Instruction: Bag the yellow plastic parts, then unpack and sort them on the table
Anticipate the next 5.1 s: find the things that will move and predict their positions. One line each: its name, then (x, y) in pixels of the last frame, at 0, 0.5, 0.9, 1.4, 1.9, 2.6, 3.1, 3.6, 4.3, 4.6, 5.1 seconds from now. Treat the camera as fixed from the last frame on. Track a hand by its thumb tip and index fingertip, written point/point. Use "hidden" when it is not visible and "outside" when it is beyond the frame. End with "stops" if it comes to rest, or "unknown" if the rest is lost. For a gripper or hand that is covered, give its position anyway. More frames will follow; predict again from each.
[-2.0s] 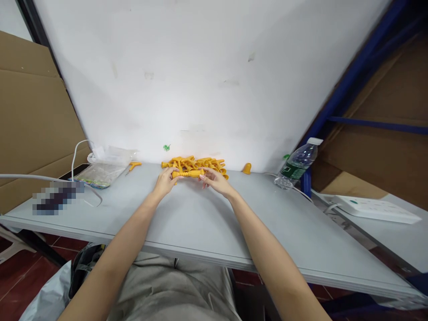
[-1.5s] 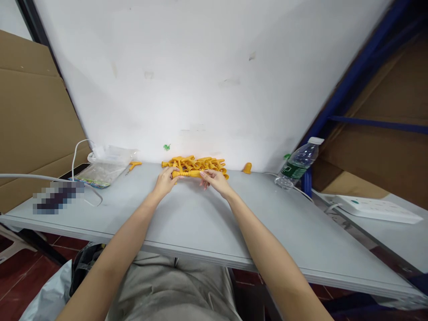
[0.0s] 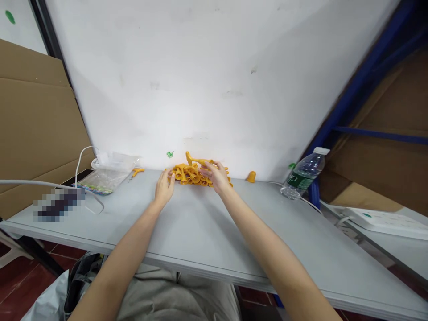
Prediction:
yellow plastic corkscrew: (199, 162) (188, 167) (187, 167) (187, 167) (187, 167) (187, 167) (187, 167) (187, 167) hidden hidden hidden
yellow T-handle with metal screw: (137, 171) (137, 171) (137, 171) (137, 171) (137, 171) (137, 171) (135, 174) (150, 180) (171, 176) (179, 179) (185, 183)
yellow plastic sleeve: (251, 177) (251, 177) (251, 177) (251, 177) (250, 176) (245, 184) (250, 175) (226, 171) (204, 181) stops
left hand: (173, 175)/(174, 170) (171, 175)/(174, 173) (173, 177)/(176, 174) (177, 182)/(181, 179) (179, 184)/(182, 182) (142, 182)/(140, 174) (143, 181)/(145, 182) (149, 182)/(152, 180) (166, 178)/(169, 174) (171, 182)/(174, 177) (179, 184)/(183, 178)
right hand: (203, 161)/(206, 161) (189, 177)/(183, 170) (211, 163)/(211, 155) (245, 182)/(247, 179) (244, 180)/(246, 178) (240, 189)/(238, 186) (244, 178)/(245, 173) (221, 175)/(226, 168) (205, 185)/(203, 175) (206, 185)/(204, 175) (203, 186)/(201, 177)

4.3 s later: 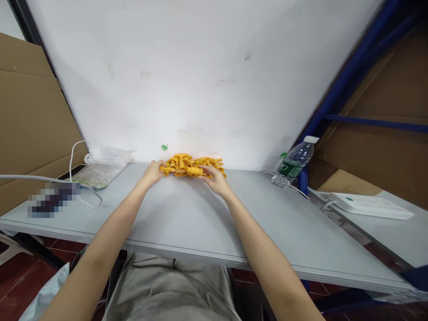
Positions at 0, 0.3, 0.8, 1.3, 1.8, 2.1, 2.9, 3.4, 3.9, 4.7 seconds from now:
yellow T-handle with metal screw: (165, 169) (173, 172) (179, 175) stops
left hand: (160, 172)/(164, 167) (166, 175)/(169, 170) (174, 177)/(178, 171) (175, 177)/(179, 170) (176, 177)/(180, 170) (177, 176)/(180, 169) stops
right hand: (199, 176)/(197, 167) (200, 177)/(198, 167) (197, 178)/(195, 169) (201, 166)/(201, 181) (199, 171)/(201, 181) (200, 166)/(198, 179) (197, 175)/(198, 168) (198, 172)/(199, 176) (198, 165)/(201, 178) (195, 175)/(199, 178)

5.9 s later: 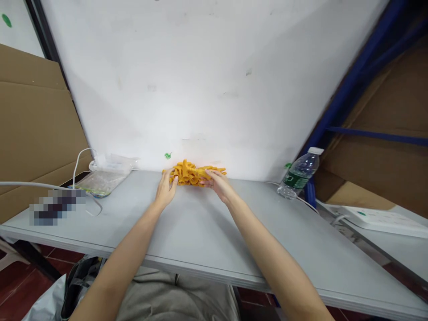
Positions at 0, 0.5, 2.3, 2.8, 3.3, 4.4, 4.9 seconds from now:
yellow plastic sleeve: (202, 173) (190, 172) hidden hidden hidden hidden hidden
pile of yellow plastic parts: (196, 177) (196, 177) (204, 173) (208, 174) (207, 177) (201, 180) (201, 180)
right hand: (203, 169)/(204, 172) (190, 172)/(188, 166) (192, 180)/(191, 172) (198, 179)/(197, 172) (198, 180)/(201, 172) stops

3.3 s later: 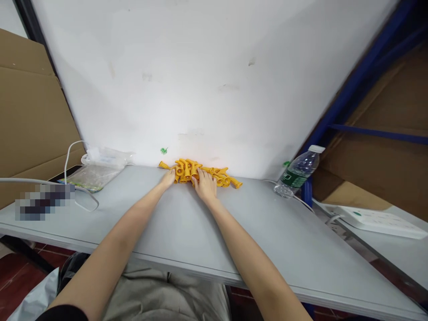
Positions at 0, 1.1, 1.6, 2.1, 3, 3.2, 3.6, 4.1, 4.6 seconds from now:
clear plastic bag with printed header: (94, 177) (94, 177) (94, 177) (99, 178) (108, 180) (114, 181) (126, 181) (129, 183) (125, 180)
yellow plastic corkscrew: hidden hidden hidden hidden (196, 166) (192, 167) (174, 193) (179, 193) (163, 184)
right hand: (194, 177)/(197, 169) (197, 178)/(198, 170) (197, 178)/(197, 171) (194, 180)/(195, 172) (196, 172)/(199, 166) (192, 175)/(194, 167) (182, 199)/(177, 189) (188, 198)/(186, 190) (160, 190)/(159, 182)

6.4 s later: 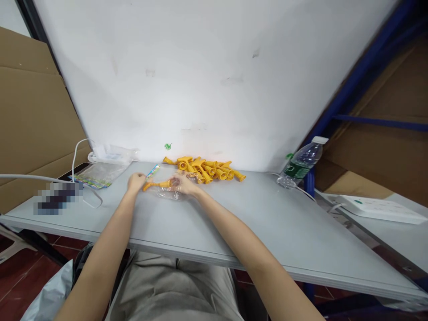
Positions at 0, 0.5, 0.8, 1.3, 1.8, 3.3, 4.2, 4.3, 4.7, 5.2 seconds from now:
clear plastic bag with printed header: (167, 185) (165, 183) (164, 182) (158, 183) (160, 184) (159, 186) (160, 185) (160, 185) (160, 185) (159, 181)
yellow plastic corkscrew: (170, 161) (170, 161) (170, 161) (173, 160) (176, 150) (172, 184) (163, 177) (163, 176) (161, 177) (157, 174)
left hand: (145, 177)/(147, 175) (149, 182)/(154, 176) (148, 182)/(152, 177) (150, 181)/(152, 178) (149, 182)/(152, 177) (147, 181)/(151, 177) (151, 179)/(156, 171) (151, 180)/(155, 171) (149, 181)/(153, 171) (146, 179)/(150, 169)
right hand: (168, 190)/(168, 182) (174, 189)/(172, 184) (171, 158)/(167, 155) (170, 158)/(168, 157) (176, 147)/(175, 145) (172, 190)/(173, 182) (167, 181)/(167, 178) (168, 181)/(168, 179) (164, 188)/(162, 188) (180, 167)/(177, 167)

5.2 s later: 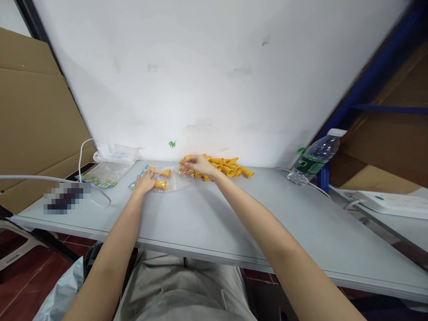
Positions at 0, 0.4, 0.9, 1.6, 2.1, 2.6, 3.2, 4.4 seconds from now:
yellow plastic corkscrew: (245, 173) (240, 171) (254, 168) (197, 180) (198, 186) (189, 180) (180, 179) (166, 173)
left hand: (151, 178)/(155, 168) (151, 178)/(155, 168) (151, 178)/(156, 169) (152, 178)/(155, 168) (150, 181)/(155, 170) (160, 174)/(162, 172) (161, 176)/(163, 176) (153, 173)/(154, 172)
right hand: (185, 165)/(182, 165) (245, 168)/(246, 162) (252, 167)/(257, 160) (191, 183)/(189, 169) (205, 189)/(204, 189) (196, 182)/(196, 185) (190, 182)/(186, 181) (175, 179)/(175, 174)

